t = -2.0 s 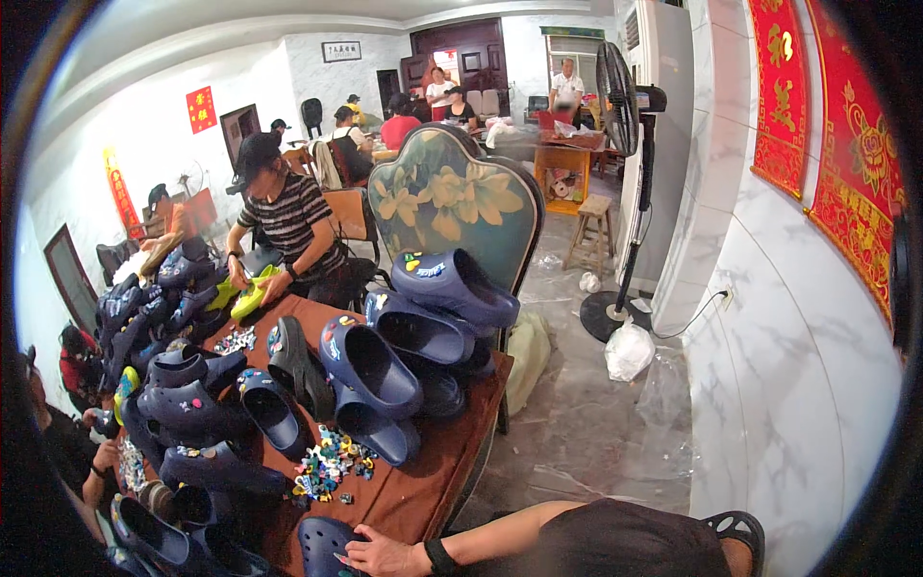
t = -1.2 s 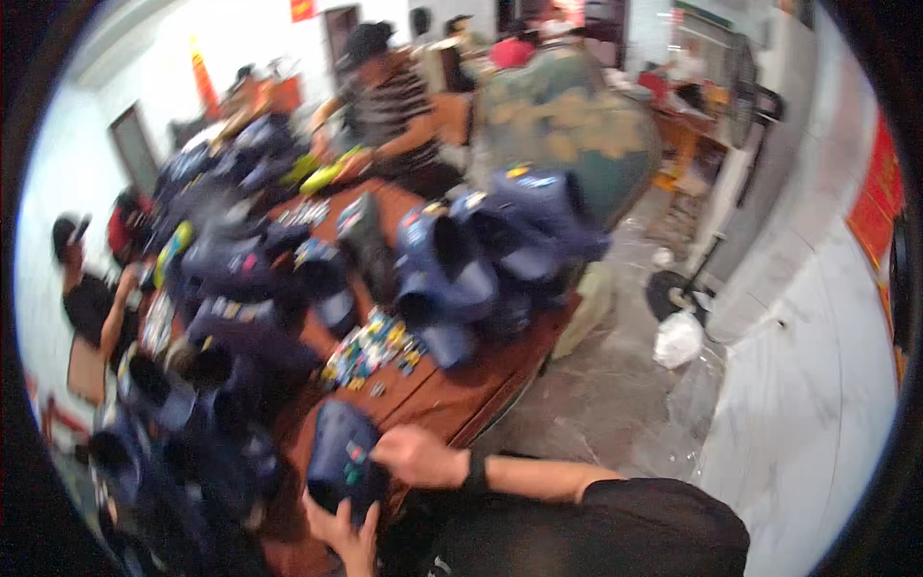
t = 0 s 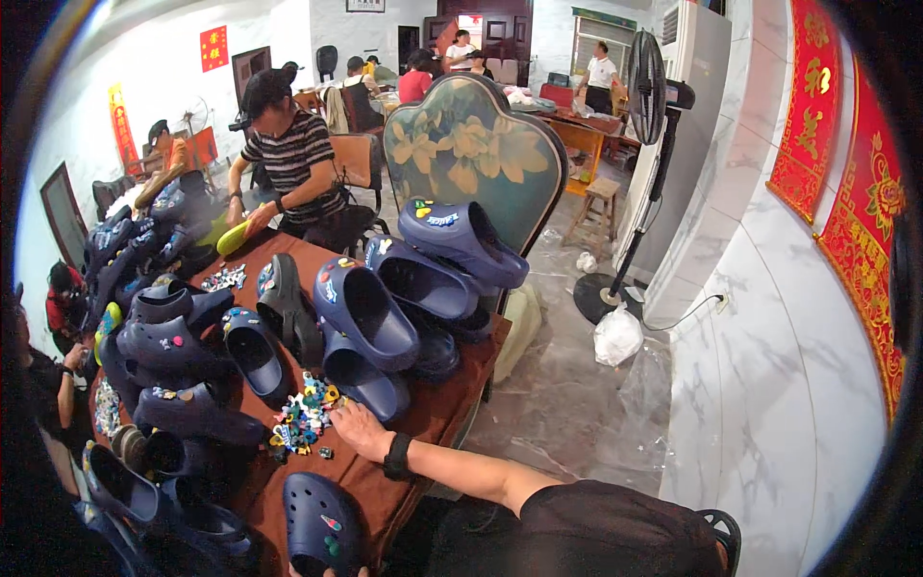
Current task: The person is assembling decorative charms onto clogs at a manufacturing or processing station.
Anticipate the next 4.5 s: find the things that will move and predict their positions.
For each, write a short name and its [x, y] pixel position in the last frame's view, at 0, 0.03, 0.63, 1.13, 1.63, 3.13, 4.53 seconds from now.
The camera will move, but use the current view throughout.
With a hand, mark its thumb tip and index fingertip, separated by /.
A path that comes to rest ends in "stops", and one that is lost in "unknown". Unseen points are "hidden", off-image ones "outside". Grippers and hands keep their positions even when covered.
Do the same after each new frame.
yellow and white cartoon charm: hidden hidden [355, 484] [355, 486] [349, 479] hidden [285, 534]
left hand: [357, 571]/[325, 564] [357, 571]/[325, 565] [358, 571]/[322, 564] [364, 570]/[330, 565] [376, 566]/[346, 567] [366, 567]/[331, 564] [375, 567]/[347, 569]
right hand: [344, 425]/[339, 420] [344, 426]/[338, 421] [361, 490]/[354, 481] [363, 492]/[356, 484] [370, 473]/[363, 468] [310, 529]/[313, 522] [349, 446]/[342, 445]

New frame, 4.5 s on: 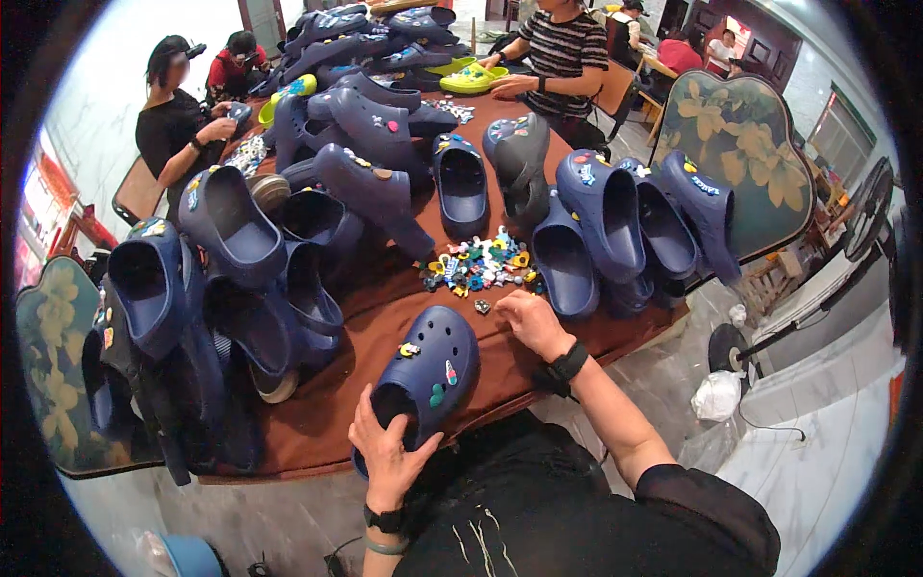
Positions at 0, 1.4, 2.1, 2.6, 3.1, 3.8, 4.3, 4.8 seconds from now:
navy clog with assorted small charms: [425, 378] [415, 387] [423, 385] [428, 386] [456, 391] stops
black and white square charm: [482, 306] hidden [435, 322] [423, 320] [411, 329] stops
small pink and blue charm: hidden hidden hidden hidden [524, 305] [524, 305] [452, 322] [445, 325]
left hand: [436, 439]/[408, 425] [430, 431]/[405, 410] [445, 433]/[416, 420] [468, 428]/[438, 419] [474, 450]/[439, 401] [474, 436]/[420, 378] [475, 436]/[421, 379] unknown
right hand: [501, 315]/[494, 311] [424, 360]/[426, 352] [464, 348]/[455, 338] [453, 333]/[441, 326] [521, 291]/[519, 290] [535, 304]/[529, 298] [464, 328]/[462, 315] [464, 332]/[453, 322]

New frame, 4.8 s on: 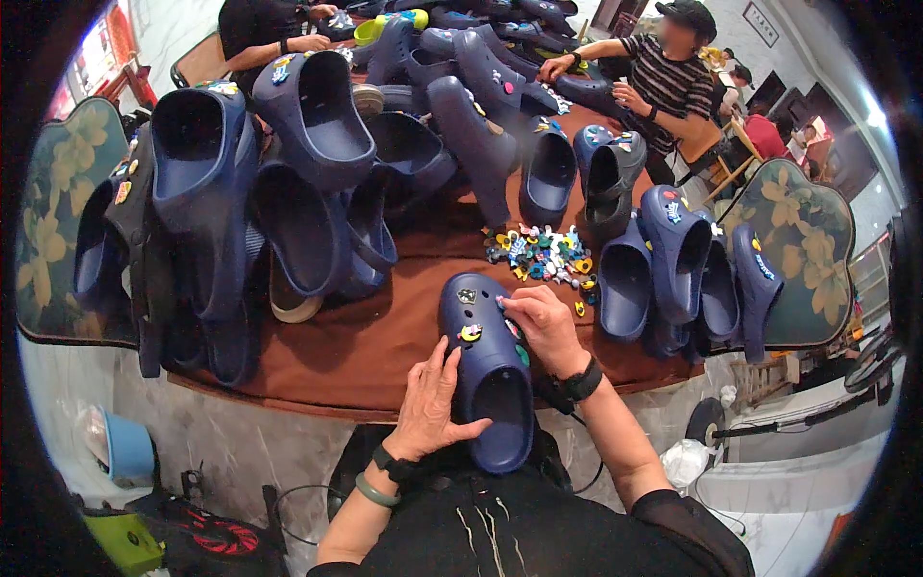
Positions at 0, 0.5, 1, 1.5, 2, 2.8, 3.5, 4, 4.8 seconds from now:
small dark charm: hidden hidden hidden hidden hidden [487, 289] [486, 293] [476, 298] [468, 286]
right hand: [510, 314]/[504, 301] [517, 327]/[496, 312] [540, 314]/[531, 301] [584, 347]/[582, 345] [574, 298]/[572, 288] [492, 293]/[494, 285] [491, 296]/[490, 282] [479, 305]/[467, 280] [508, 399]/[519, 382]

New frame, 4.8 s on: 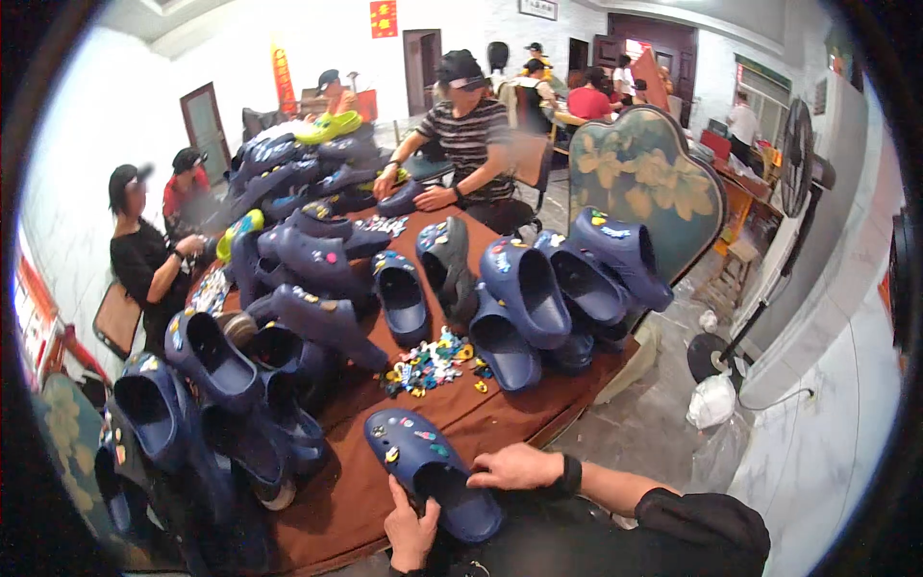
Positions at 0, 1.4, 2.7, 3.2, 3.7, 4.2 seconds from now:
navy clog with assorted small charms: [430, 470] [577, 243] [572, 253] stops
left hand: [438, 506]/[395, 483] [439, 495]/[419, 476] [396, 460]/[378, 445] [392, 405]/[362, 381] [384, 500]/[363, 478] [317, 536]/[315, 530]
right hand: [469, 485]/[478, 466] [612, 272]/[605, 251] [459, 459]/[462, 453] [461, 460]/[464, 455] [484, 455]/[481, 448] [505, 257]/[506, 241]

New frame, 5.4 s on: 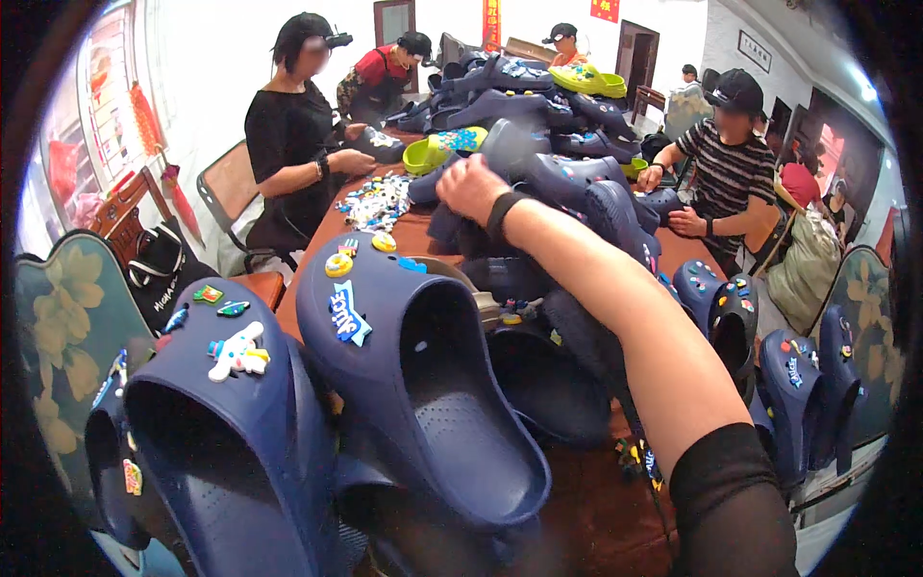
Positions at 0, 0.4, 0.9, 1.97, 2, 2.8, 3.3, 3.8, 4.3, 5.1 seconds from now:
navy clog with Nice lettering charm: [498, 156] [629, 65] [602, 547] [544, 567] [545, 566] outside [584, 576] outside outside outside
navy clog with tan and white charms: [588, 346] [588, 346] [588, 346] [631, 308] [613, 293] [564, 312] stops
blue Nice lettering charm: hidden hidden hidden hidden hidden hidden [658, 460] [642, 513] [561, 572] outside
right hand: [452, 191]/[452, 180] [650, 67]/[641, 26] outside [640, 406]/[684, 341] [637, 386]/[668, 325] [634, 443]/[625, 435] [651, 455]/[656, 446] [647, 496]/[644, 489] [565, 552]/[556, 546] [586, 570]/[575, 564]

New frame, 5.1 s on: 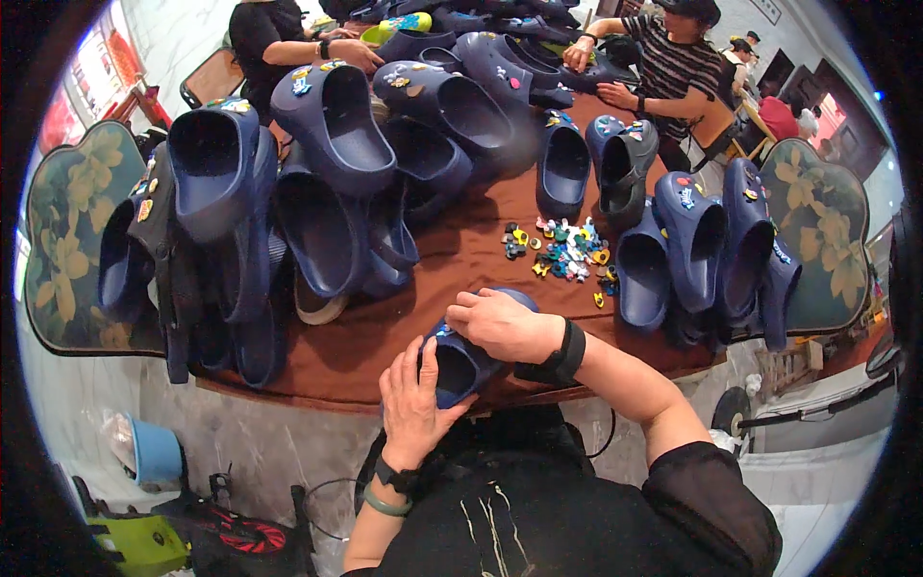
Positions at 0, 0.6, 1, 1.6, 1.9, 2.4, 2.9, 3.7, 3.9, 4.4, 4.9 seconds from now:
navy clog with Nice lettering charm: [461, 358] [474, 338] stops
pink sunglasses charm: hidden hidden [520, 256] [489, 303] [482, 303] stops
yellow charm: hidden hidden hidden [519, 238] [519, 238] [519, 238] [519, 238] [517, 236] [526, 244] [496, 349] [491, 349]
right hand: [477, 345]/[468, 336] [518, 256]/[509, 244] [530, 258]/[525, 251] [496, 299]/[493, 294] [490, 300]/[486, 299] [502, 304]/[486, 306] [501, 304]/[497, 292] [523, 238]/[522, 233] [525, 254]/[531, 247] [500, 357]/[501, 344] [504, 379]/[492, 355]

